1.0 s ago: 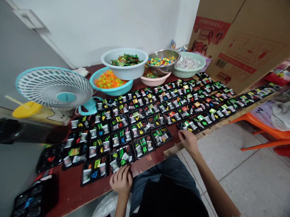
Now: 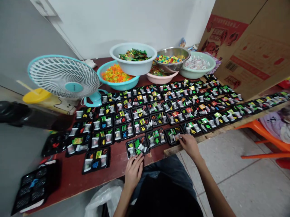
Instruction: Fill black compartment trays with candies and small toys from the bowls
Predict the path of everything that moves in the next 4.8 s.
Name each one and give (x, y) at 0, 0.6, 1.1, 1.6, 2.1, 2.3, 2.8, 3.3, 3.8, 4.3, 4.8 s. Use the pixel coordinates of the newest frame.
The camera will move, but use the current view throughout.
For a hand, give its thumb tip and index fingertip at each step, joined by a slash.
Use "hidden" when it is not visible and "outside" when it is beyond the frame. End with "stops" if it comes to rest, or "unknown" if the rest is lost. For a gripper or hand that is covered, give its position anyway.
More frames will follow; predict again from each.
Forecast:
filled black tray with blue toy: (96, 160) (96, 160) (96, 160) (104, 161) (115, 156) stops
black compartment tray: hidden hidden hidden hidden hidden hidden hidden hidden (73, 185) (73, 181) (73, 178)
stack of empty black trays: (34, 188) (34, 188) (34, 188) (34, 188) (34, 188) (33, 186) (35, 186) (34, 186) (45, 178) (71, 183) (131, 183)
left hand: (141, 164)/(144, 157) (129, 159)/(119, 151) (130, 152)/(127, 146) (100, 167)/(83, 165) (92, 169)/(79, 168) (36, 186)/(23, 190) (33, 171)/(33, 173) (53, 185)/(46, 191) (43, 191)/(40, 192) (44, 206)/(46, 199) (93, 179)/(69, 179)
right hand: (179, 139)/(177, 136) (182, 135)/(182, 130) (177, 142)/(177, 140) (178, 145)/(176, 142) (180, 146)/(177, 143) (180, 146)/(177, 143) (180, 146)/(176, 143) (180, 146)/(176, 143) (180, 147)/(176, 144) (166, 156)/(165, 152) (137, 178)/(136, 170)

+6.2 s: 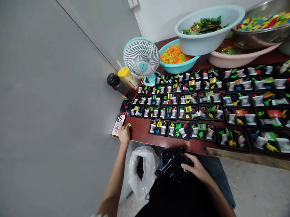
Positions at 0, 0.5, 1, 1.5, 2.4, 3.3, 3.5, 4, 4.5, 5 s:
black compartment tray: (172, 156) (170, 155) (169, 156) (138, 131) (142, 126) stops
black compartment tray: hidden hidden hidden hidden hidden hidden hidden hidden (174, 155) (131, 135)
stack of empty black trays: (174, 169) (173, 168) (173, 169) (176, 166) (176, 163) (176, 163) (176, 163) (174, 158) (177, 160) (169, 159)
small green-gold candy packet: (129, 125) (136, 126) (168, 151) (135, 125) (142, 123) stops
left hand: (129, 127)/(130, 127) (138, 128)/(137, 125) (170, 156)/(171, 149) (136, 126)/(134, 125) (127, 118)/(127, 114) (135, 122)/(133, 120) (137, 124)/(136, 121) (166, 161)/(167, 142) (178, 173)/(180, 154) (137, 141)/(133, 130)
right hand: (182, 164)/(182, 155) (180, 164)/(180, 154) (180, 167)/(177, 154) (180, 158)/(178, 153) (180, 156)/(178, 153) (180, 156)/(178, 153) (180, 157)/(179, 153) (181, 155)/(177, 148) (184, 149)/(178, 143) (175, 154)/(171, 146)

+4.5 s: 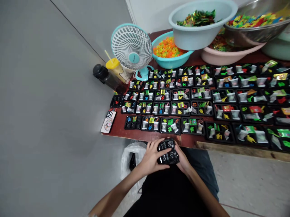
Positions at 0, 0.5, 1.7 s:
black compartment tray: (167, 151) (122, 133) hidden
stack of empty black trays: (169, 155) (162, 155) (113, 124)
left hand: (170, 167)/(172, 149) (128, 138)/(124, 127) (108, 131)/(105, 125)
right hand: (176, 145)/(170, 139) (167, 150)/(164, 142) (148, 148)/(146, 137)

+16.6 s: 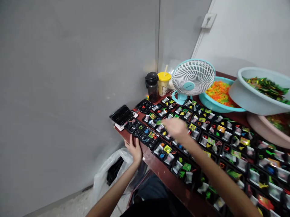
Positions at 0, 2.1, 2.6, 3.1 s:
left hand: (137, 140)/(131, 136) (135, 134)/(129, 130) stops

